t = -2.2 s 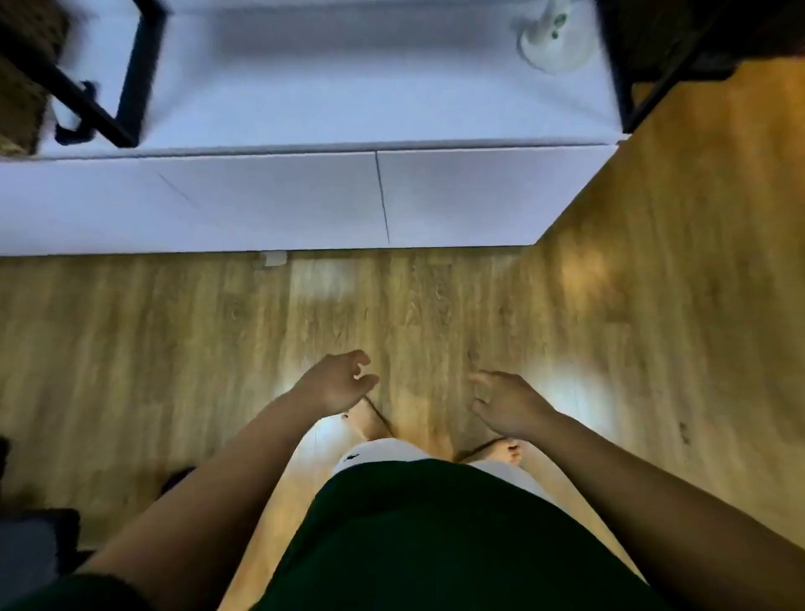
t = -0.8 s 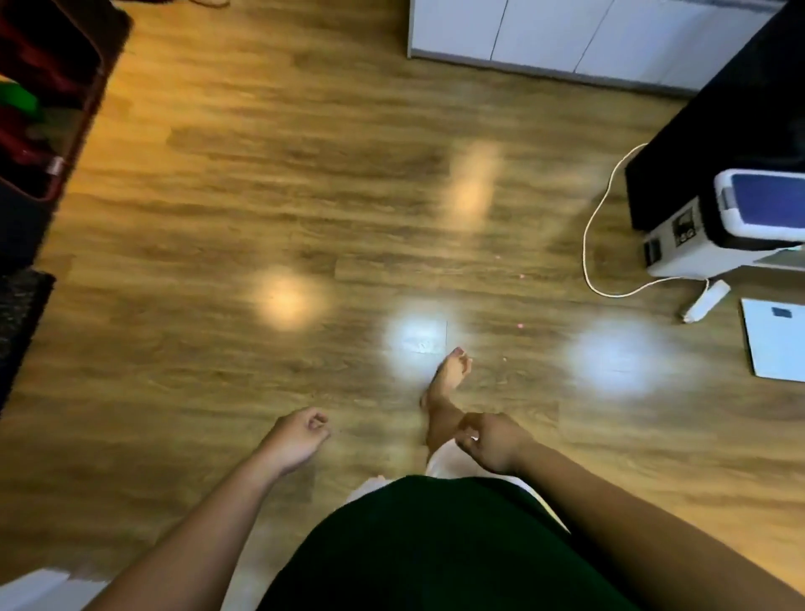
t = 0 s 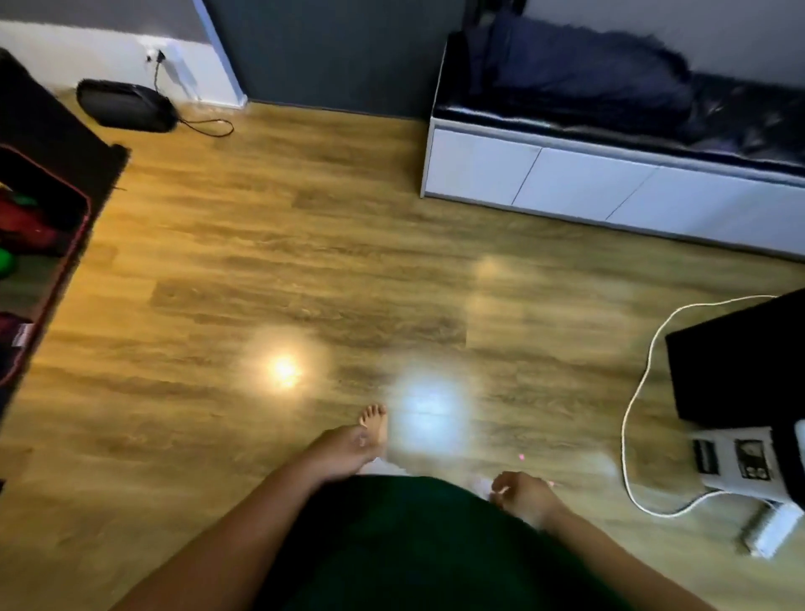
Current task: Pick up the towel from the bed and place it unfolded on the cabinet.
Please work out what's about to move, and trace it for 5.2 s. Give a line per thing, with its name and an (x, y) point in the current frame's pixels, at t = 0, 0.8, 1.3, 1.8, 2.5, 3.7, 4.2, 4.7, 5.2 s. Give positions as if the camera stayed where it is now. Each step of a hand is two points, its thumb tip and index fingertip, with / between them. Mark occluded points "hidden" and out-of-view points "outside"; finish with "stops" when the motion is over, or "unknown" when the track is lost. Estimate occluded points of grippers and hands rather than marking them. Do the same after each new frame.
stack of navy towels: (581, 78) (581, 78) (581, 78) (581, 78) (570, 71) outside (623, 93) (638, 287) outside
left hand: (379, 446)/(371, 431) (455, 155)/(449, 162) (527, 67)/(518, 76) (540, 56)/(529, 89) (510, 57)/(505, 79) outside unknown
right hand: (492, 495)/(491, 498) (517, 167)/(513, 178) (555, 82)/(554, 94) (602, 64)/(590, 85) (643, 78)/(626, 103) outside unknown

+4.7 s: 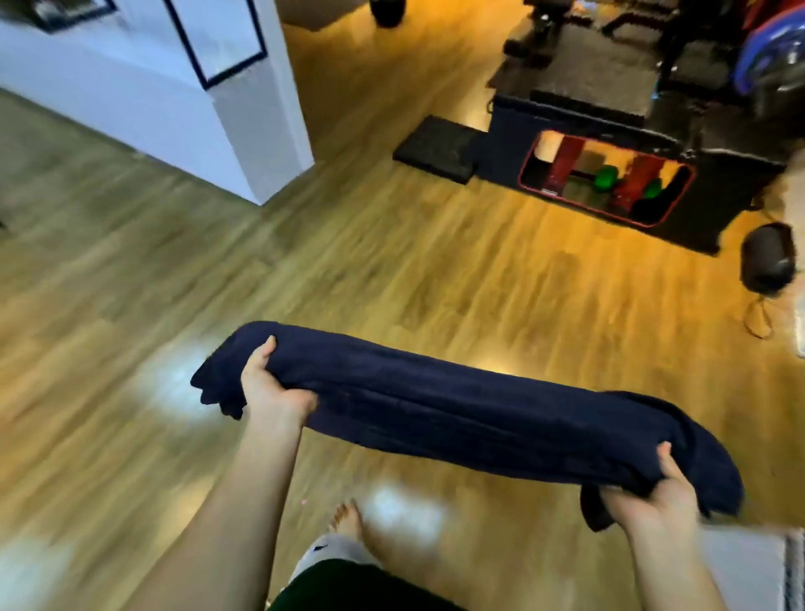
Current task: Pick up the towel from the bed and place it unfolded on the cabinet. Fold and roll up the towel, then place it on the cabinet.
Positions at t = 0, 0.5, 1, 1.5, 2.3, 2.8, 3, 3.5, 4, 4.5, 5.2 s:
stack of navy towels: (468, 416) (145, 234) (44, 131) (5, 69) (22, 3) (72, 2) (99, 20) (118, 29) (108, 16) stops
navy towel with white logo: hidden hidden hidden hidden hidden (74, 1) (103, 18) (123, 29) (115, 17) (104, 11) (97, 5)
left hand: (269, 331)/(279, 348) outside outside outside outside outside outside (99, 26)/(108, 22) (77, 30)/(84, 24) (71, 18)/(70, 20) (56, 3)/(62, 9)
right hand: (648, 425)/(627, 433) (288, 171)/(318, 202) (169, 82)/(175, 97) (97, 27)/(141, 66) outside/(107, 14) outside (122, 15)/(140, 23) (129, 38)/(144, 36) (121, 52)/(134, 41) (85, 34)/(94, 36) (102, 24)/(104, 37)

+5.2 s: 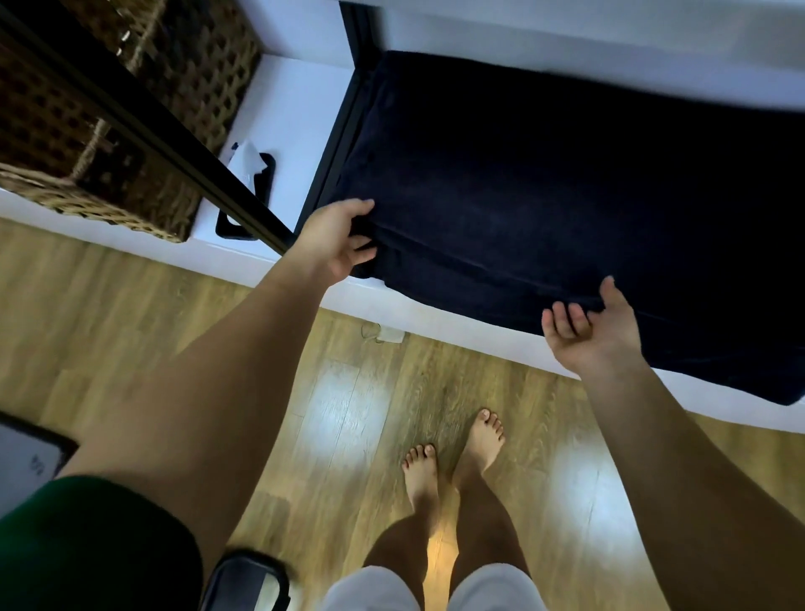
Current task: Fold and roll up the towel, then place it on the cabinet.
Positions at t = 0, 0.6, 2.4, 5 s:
navy towel with white logo: (572, 199) (602, 196) (588, 231) hidden
left hand: (372, 205)/(370, 206) (373, 206)/(368, 204) (417, 257)/(424, 279) unknown
right hand: (605, 270)/(578, 292) (667, 285)/(654, 286) outside unknown

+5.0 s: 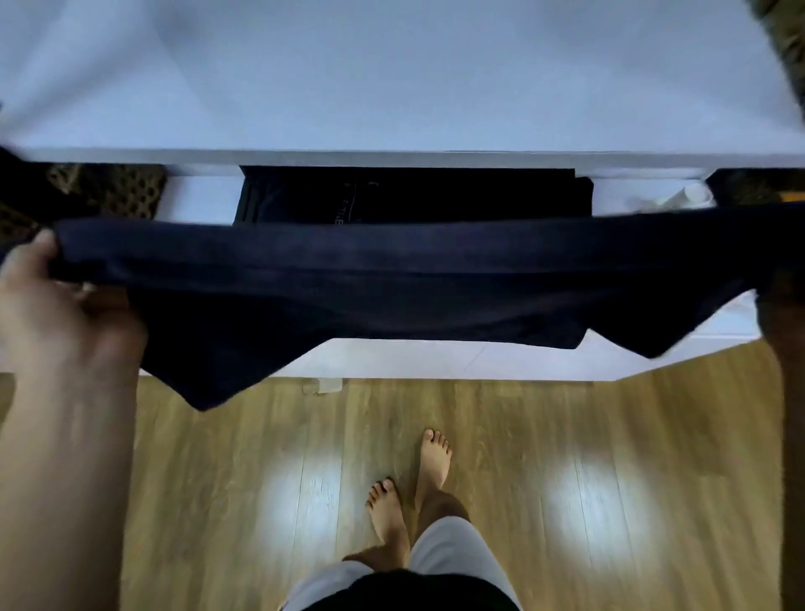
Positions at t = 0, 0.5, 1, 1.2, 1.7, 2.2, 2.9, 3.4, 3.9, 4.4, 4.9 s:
navy towel with white logo: hidden hidden (456, 24) (452, 95) (418, 125) (398, 117) (406, 139) (403, 175) (393, 276) (413, 41) (394, 54)

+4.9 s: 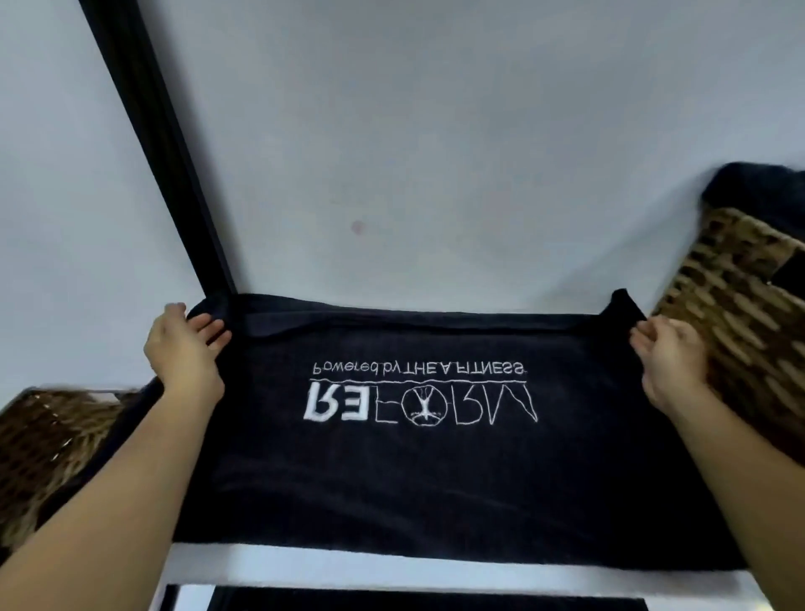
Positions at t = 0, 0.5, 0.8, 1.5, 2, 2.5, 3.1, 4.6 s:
navy towel with white logo: (434, 428) (436, 456) (435, 432) (429, 430) (429, 434) (436, 456) (421, 450) (366, 440)
left hand: (185, 310)/(197, 306) (280, 407)/(249, 371) (279, 346)/(270, 320) (208, 483)/(191, 483) (208, 507)/(210, 502) (192, 546)/(183, 532) (228, 451)/(204, 421) (598, 457)/(536, 442)
right hand: (656, 317)/(640, 315) (564, 375)/(558, 352) (541, 328)/(544, 305) (551, 461)/(540, 436) (542, 520)/(533, 520) (520, 591)/(521, 574) (566, 521)/(552, 451) (535, 357)/(518, 347)

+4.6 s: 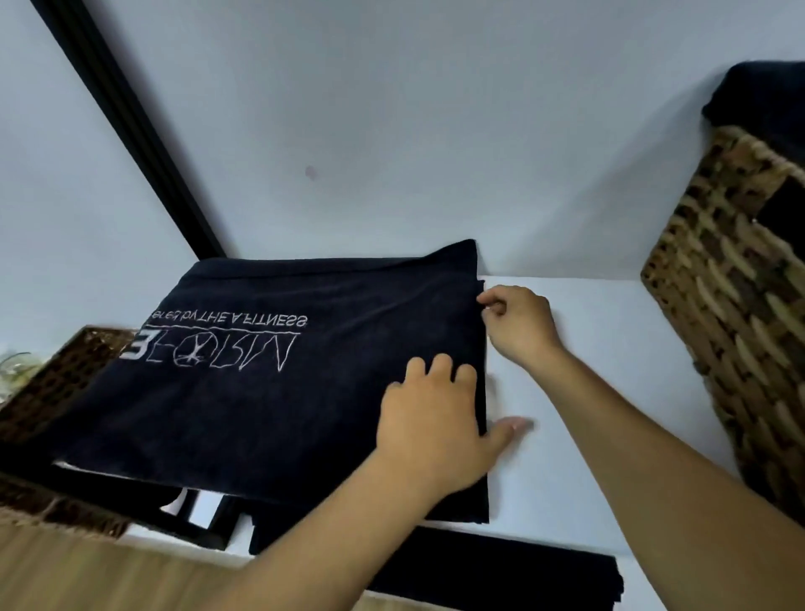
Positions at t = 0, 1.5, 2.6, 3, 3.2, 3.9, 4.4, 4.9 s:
navy towel with white logo: (296, 378) (297, 395) (284, 397) (314, 392) (303, 384) (350, 370) (346, 383) (344, 386)
left hand: (511, 408)/(457, 391) (347, 398)/(324, 355) (309, 383)/(276, 344) (375, 389)/(316, 367) (449, 447)/(403, 416) (377, 515)/(371, 481) (394, 533)/(408, 506) (270, 446)/(260, 439)
right hand: (493, 308)/(480, 297) (365, 346)/(364, 315) (347, 377)/(326, 339) (472, 372)/(415, 356) (452, 327)/(412, 329) (451, 278)/(445, 289) (455, 296)/(447, 286) (460, 328)/(415, 318)

